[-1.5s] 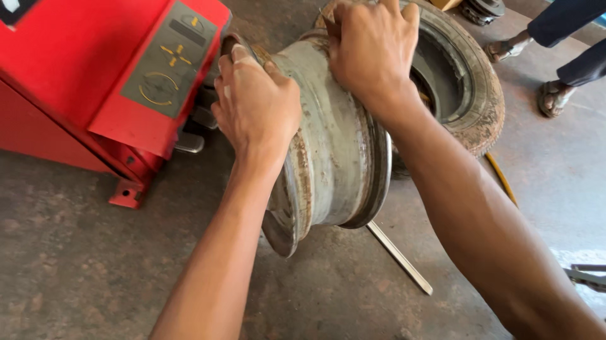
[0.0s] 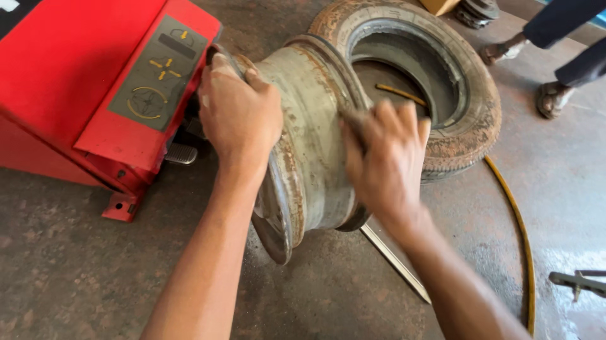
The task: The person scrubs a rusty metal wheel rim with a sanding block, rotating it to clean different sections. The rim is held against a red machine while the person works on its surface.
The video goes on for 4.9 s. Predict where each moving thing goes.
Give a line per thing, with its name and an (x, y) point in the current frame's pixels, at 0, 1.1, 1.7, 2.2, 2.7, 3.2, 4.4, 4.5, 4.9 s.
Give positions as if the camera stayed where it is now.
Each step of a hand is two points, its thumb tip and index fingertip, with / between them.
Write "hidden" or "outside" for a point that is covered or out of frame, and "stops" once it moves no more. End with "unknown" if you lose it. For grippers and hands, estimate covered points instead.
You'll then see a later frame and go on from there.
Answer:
rusty metal wheel rim: (299, 149) (290, 141) (286, 130) (298, 157) (298, 160) (297, 153) (296, 145) (301, 151) (298, 153)
reddish-brown sanding block: (354, 123) (342, 155) (350, 165) (337, 94) (339, 114) (339, 111) (351, 147) (340, 87) (312, 61)
left hand: (252, 72)/(232, 67) (243, 56)/(236, 58) (276, 177)/(259, 174) (255, 88)/(229, 82) (258, 92)/(227, 80) (255, 97)/(226, 80) (247, 69)/(224, 60) (249, 73)/(228, 63) (246, 75)/(227, 67)
right hand: (339, 110)/(346, 104) (343, 155)/(345, 139) (345, 169)/(348, 148) (335, 107)/(340, 104) (332, 112)/(342, 112) (323, 105)/(327, 92) (340, 135)/(340, 117) (335, 103)/(335, 92) (322, 87)/(322, 78)

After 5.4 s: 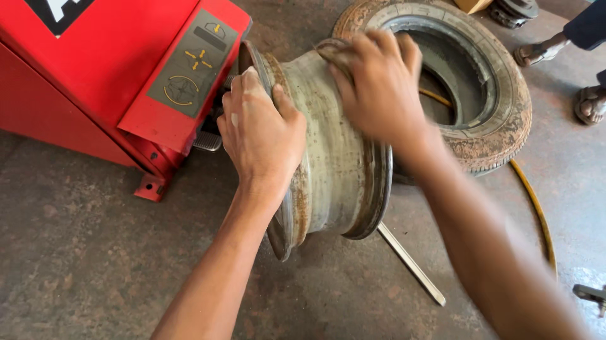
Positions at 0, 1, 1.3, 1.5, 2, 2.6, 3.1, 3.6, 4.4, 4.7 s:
rusty metal wheel rim: (320, 149) (309, 124) (314, 129) (314, 131) (314, 137) (313, 138) (317, 143) stops
reddish-brown sanding block: (335, 58) (378, 154) (377, 144) (347, 111) (319, 99) (324, 130) (370, 89) (341, 127) (321, 112) (313, 86)
left hand: (281, 89)/(258, 74) (267, 48)/(255, 49) (271, 48)/(256, 54) (270, 52)/(260, 59) (260, 39)/(265, 54) (271, 65)/(268, 73) (274, 76)/(272, 80) (281, 70)/(247, 45) (280, 72)/(249, 43) (276, 68)/(249, 41)
right hand: (339, 71)/(340, 61) (378, 162)/(379, 152) (367, 149)/(372, 134) (349, 116)/(353, 101) (323, 113)/(312, 97) (328, 122)/(320, 104) (357, 98)/(371, 72) (329, 130)/(354, 128) (318, 102)/(329, 104) (317, 90)/(327, 93)

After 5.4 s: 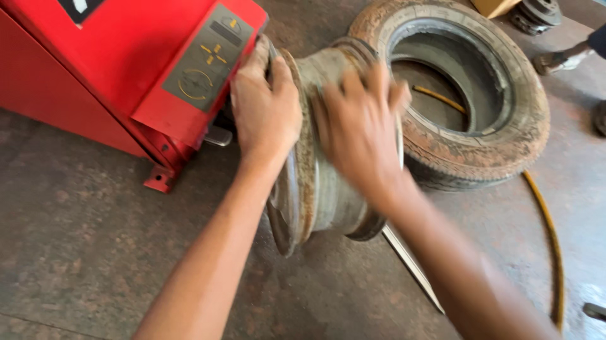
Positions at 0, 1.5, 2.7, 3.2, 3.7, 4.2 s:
reddish-brown sanding block: (320, 102) (337, 112) (332, 158) (291, 58) (290, 48) (303, 75)
left hand: (276, 55)/(265, 44) (279, 63)/(260, 32) (278, 64)/(268, 35) (269, 64)/(267, 39) (272, 62)/(263, 37) (274, 60)/(270, 37)
right hand: (314, 95)/(328, 96) (329, 106)/(349, 105) (331, 159)/(339, 148) (288, 65)/(300, 66) (289, 60)/(298, 54) (293, 78)/(303, 72)

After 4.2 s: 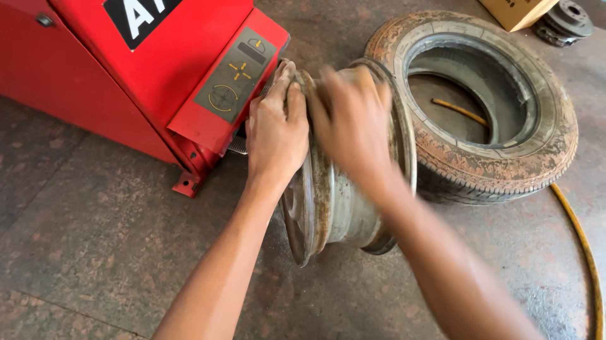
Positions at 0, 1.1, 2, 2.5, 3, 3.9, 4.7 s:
rusty metal wheel rim: (347, 161) (344, 150) (343, 154) (342, 151) (342, 152) (348, 151) (337, 150)
reddish-brown sanding block: (320, 93) (349, 148) (329, 79) hidden hidden hidden hidden
right hand: (311, 96)/(320, 90) (352, 144)/(351, 131) (339, 95)/(346, 95) (343, 112)/(349, 111) (338, 102)/(342, 100) (343, 126)/(348, 123) (345, 120)/(350, 118)

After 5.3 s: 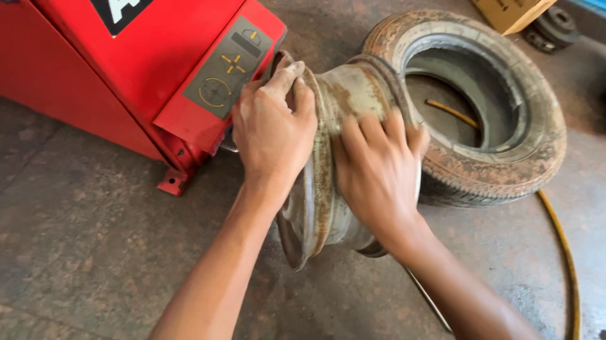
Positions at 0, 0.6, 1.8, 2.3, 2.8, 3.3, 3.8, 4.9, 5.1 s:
rusty metal wheel rim: (344, 159) (337, 147) (333, 142) (336, 182) (335, 176) (336, 165) (336, 168) stops
reddish-brown sanding block: hidden (347, 220) (383, 143) (325, 164) (313, 138) (320, 186) (317, 153) (322, 192) (301, 67)
left hand: (301, 77)/(299, 58) (310, 83)/(299, 67) (306, 206)/(291, 208) (279, 151)/(273, 143) (274, 98)/(259, 73) (270, 85)/(261, 59) (272, 82)/(263, 56) (275, 85)/(268, 59) (294, 164)/(274, 138)
right hand: (340, 122)/(345, 120) (344, 205)/(355, 213) (382, 128)/(396, 123) (306, 168)/(319, 160) (300, 135)/(312, 120) (306, 165)/(310, 161) (309, 147)/(316, 151) (315, 172)/(321, 168) (289, 71)/(300, 62)

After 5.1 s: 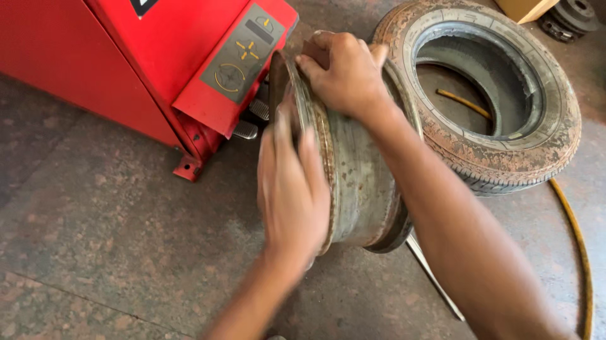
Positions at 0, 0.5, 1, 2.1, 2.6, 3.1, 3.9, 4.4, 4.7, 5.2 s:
rusty metal wheel rim: (345, 153) (347, 156) (349, 150) (354, 143) (355, 141) (354, 144) (352, 139) stops
reddish-brown sanding block: (315, 54) (327, 55) (334, 175) (335, 143) (334, 105) (324, 60) (324, 56) (334, 127) (323, 46) (324, 25)
left hand: (308, 144)/(289, 120) (325, 168)/(323, 191) (298, 95)/(287, 66) (308, 88)/(293, 58) (309, 85)/(294, 56) (308, 74)/(294, 49) (303, 66)/(293, 43) (302, 63)/(292, 41) (302, 61)/(292, 39) (325, 177)/(298, 141)
right hand: (304, 57)/(315, 49) (312, 62)/(326, 47) (329, 157)/(330, 151) (332, 122)/(335, 114) (328, 104)/(332, 97) (324, 73)/(330, 69) (324, 70)/(327, 65) (328, 103)/(331, 97) (320, 64)/(328, 60) (312, 28)/(320, 24)

